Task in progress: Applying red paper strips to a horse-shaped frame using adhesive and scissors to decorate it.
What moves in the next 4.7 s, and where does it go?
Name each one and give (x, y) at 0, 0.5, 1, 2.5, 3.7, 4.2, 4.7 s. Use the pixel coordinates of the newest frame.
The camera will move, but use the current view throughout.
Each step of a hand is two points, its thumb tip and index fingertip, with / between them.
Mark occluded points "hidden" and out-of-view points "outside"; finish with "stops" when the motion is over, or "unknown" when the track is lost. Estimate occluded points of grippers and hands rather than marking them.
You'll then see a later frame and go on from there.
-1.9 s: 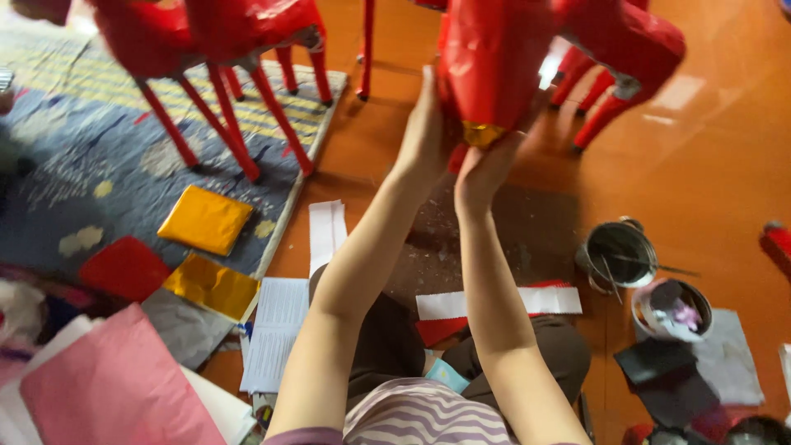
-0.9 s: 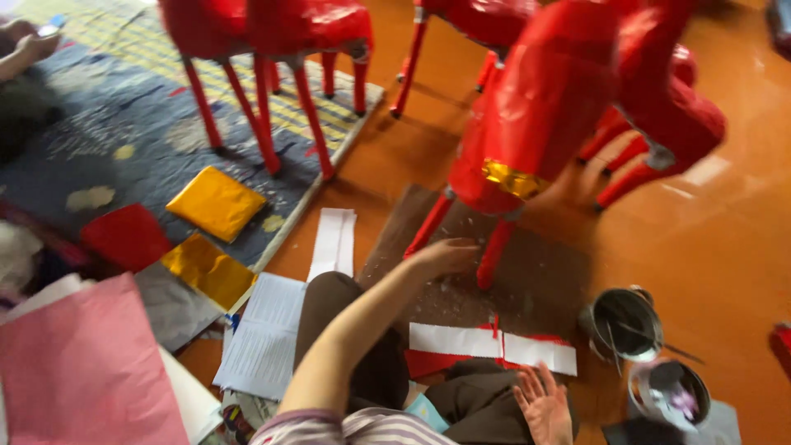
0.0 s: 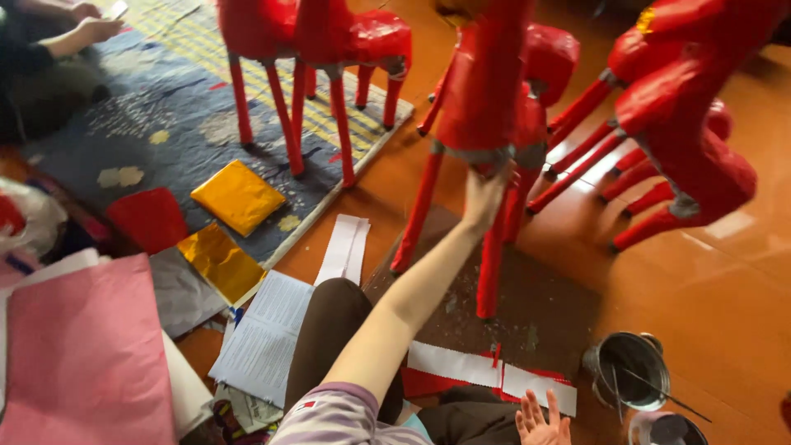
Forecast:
red paper horse with gold muzzle: (492, 111) (499, 130) (488, 187) (463, 307) stops
left hand: (511, 166)/(507, 166) (518, 164)/(504, 169) (487, 183)/(499, 194) (341, 236)/(335, 218) (345, 232)/(353, 213) (360, 229)/(357, 231) (345, 226)/(352, 206)
right hand: (569, 411)/(547, 392) (548, 384)/(542, 368) (569, 383)/(577, 355) (655, 362)/(658, 363) (655, 362)/(655, 365) (657, 370)/(661, 370) (661, 364)/(660, 366)

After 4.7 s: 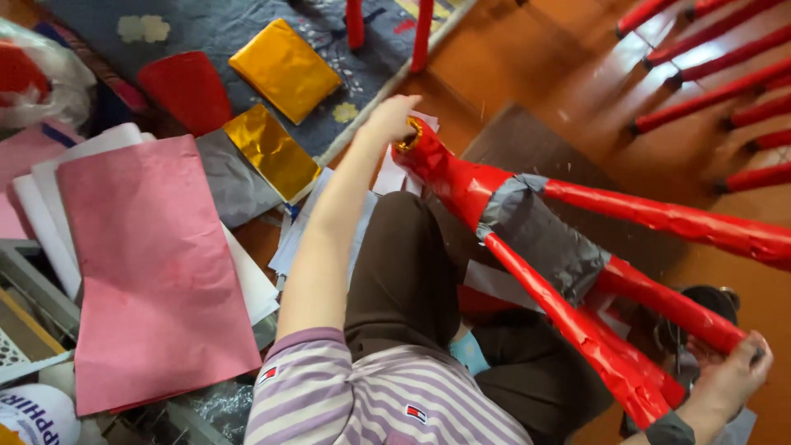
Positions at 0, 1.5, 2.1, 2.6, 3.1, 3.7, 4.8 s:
red paper horse with gold muzzle: (539, 235) (531, 244) (529, 243) (532, 238) (539, 226) (562, 164) (545, 137)
left hand: (409, 126)/(419, 100) (408, 139)/(418, 108) (424, 150)/(427, 132) (441, 216)/(444, 187) (498, 274)/(517, 241) (467, 169)/(469, 128) (325, 205)/(323, 204)
right hand: (756, 336)/(750, 335) (747, 336)/(742, 332) (746, 336)/(741, 331) (742, 338)/(738, 333) (772, 362)/(734, 353) (572, 310)/(578, 284) (585, 341)/(588, 345)

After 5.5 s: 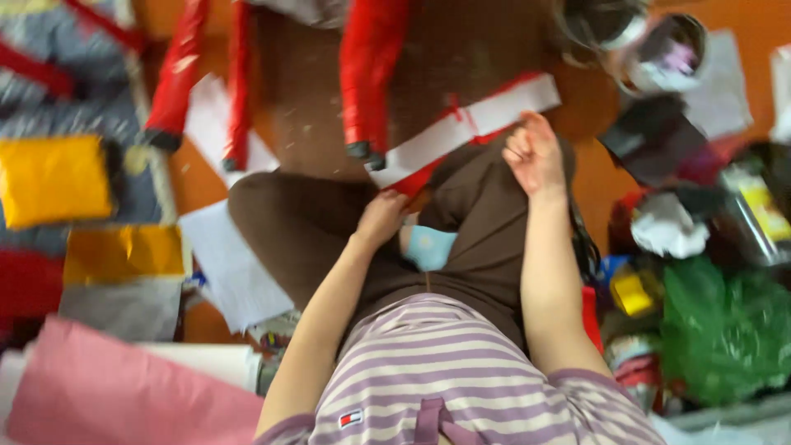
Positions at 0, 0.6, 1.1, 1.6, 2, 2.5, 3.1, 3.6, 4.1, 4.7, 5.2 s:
short red paper strip with white back: (513, 105) (513, 105) (513, 105) (532, 107) (531, 112) (536, 106) (500, 111) (389, 159) (413, 158) (429, 157) (425, 127)
thin glue brush: (592, 45) (592, 45) (592, 45) (592, 45) (592, 45) (592, 45) (592, 45) (592, 45) (566, 20) (610, 18) (563, 66)
left hand: (407, 208)/(408, 197) (407, 189)/(411, 178) (385, 186)/(386, 180) (391, 186)/(393, 182) (397, 192)/(394, 194) (403, 195)/(399, 196) (412, 189)/(414, 186) (400, 179)/(401, 182) (413, 181)/(412, 180) (411, 178)/(411, 182) (418, 154)/(419, 140)
right hand: (524, 127)/(526, 113) (470, 120)/(479, 111) (461, 117)/(472, 119) (469, 112)/(491, 103) (486, 90)/(495, 98) (514, 97)/(516, 84) (490, 126)/(490, 123) (409, 193)/(412, 197) (560, 49)/(561, 41) (615, 57)/(616, 58) (558, 83)/(553, 82)

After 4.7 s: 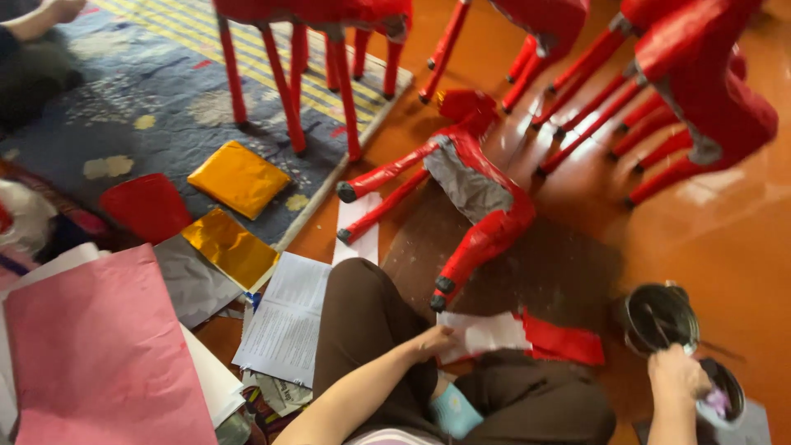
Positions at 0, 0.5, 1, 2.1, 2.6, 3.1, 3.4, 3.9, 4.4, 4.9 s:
red paper horse with gold muzzle: (475, 177) (475, 177) (475, 177) (475, 177) (475, 177) (475, 177) (475, 177) (475, 177) (471, 178) (493, 169)
short red paper strip with white back: (489, 333) (487, 315) (485, 311) (473, 314) (474, 330) (470, 332) (471, 328) (485, 328) (525, 339) (512, 428)
thin glue brush: (661, 334) (612, 346) (599, 317) (478, 379) (492, 337) (485, 341) (478, 318) (647, 340) (649, 346) (649, 346)
left hand: (459, 342)/(457, 345) (475, 329)/(480, 320) (484, 320)/(478, 315) (466, 321)/(459, 324) (465, 334)/(457, 338) (459, 337)/(452, 341) (459, 336)/(454, 342) (483, 329)/(488, 335) (493, 288)/(487, 256) (479, 242)/(478, 210)
right hand: (660, 361)/(660, 364) (607, 353)/(603, 350) (592, 349)/(591, 343) (488, 403)/(483, 389) (502, 374)/(497, 353) (497, 373)/(492, 355) (486, 344)/(482, 338) (603, 344)/(609, 330) (525, 359)/(527, 356) (544, 427)/(540, 423)

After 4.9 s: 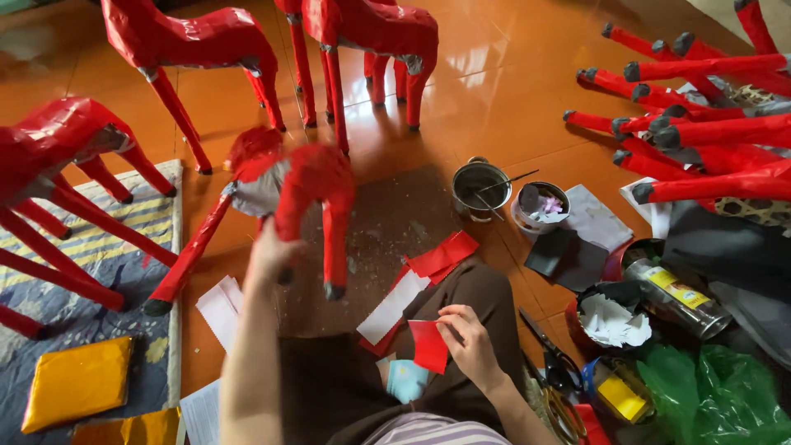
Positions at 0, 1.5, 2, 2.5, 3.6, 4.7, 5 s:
red paper horse with gold muzzle: (290, 183) (256, 182) (278, 175) (281, 174) (272, 175) (299, 169) (308, 172)
short red paper strip with white back: (429, 345) (316, 210) (327, 212) (327, 217) (313, 213) (331, 208) (337, 211)
left hand: (304, 247)/(287, 225) (320, 281)/(268, 260) (313, 213)/(295, 187) (315, 214)/(295, 185) (316, 225)/(264, 204) (317, 238)/(287, 226) (315, 237)/(289, 225)
right hand: (439, 325)/(438, 324) (316, 180)/(327, 179) (322, 179)/(337, 166) (324, 178)/(326, 153) (329, 241)/(314, 231) (328, 228)/(330, 217) (331, 235)/(339, 225)

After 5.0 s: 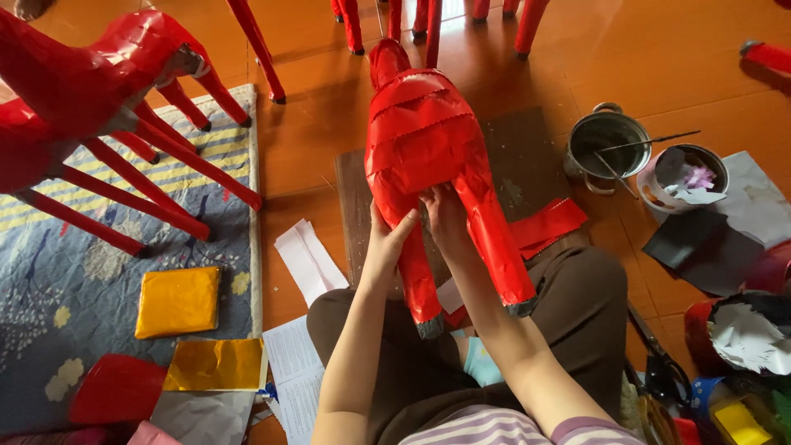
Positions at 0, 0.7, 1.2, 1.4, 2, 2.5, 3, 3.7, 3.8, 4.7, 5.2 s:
red paper horse with gold muzzle: (423, 133) (361, 108) (380, 117) (400, 134) (381, 142) (387, 141) (405, 146) (413, 117) (434, 125) (444, 147) (446, 192)
short red paper strip with white back: (429, 166) (362, 133) (387, 149) (412, 163) (397, 176) (400, 175) (411, 179) hidden hidden hidden hidden
left hand: (416, 209)/(382, 187) (355, 179)/(346, 169) (378, 197)/(358, 183) (396, 214)/(366, 195) (402, 204)/(381, 166) (396, 195)/(375, 158) (386, 255)/(377, 249) (387, 243)/(353, 223) (389, 245)/(358, 225) (398, 245)/(386, 235) (392, 260)/(385, 253)
right hand: (419, 193)/(429, 182) (383, 166)/(378, 154) (389, 170)/(385, 162) (417, 182)/(412, 175) (416, 183)/(398, 152) (422, 181)/(405, 144) (437, 267)/(409, 268) (480, 283)/(487, 255) (493, 247)/(504, 237) (488, 214)/(490, 207) (493, 161)/(495, 157)

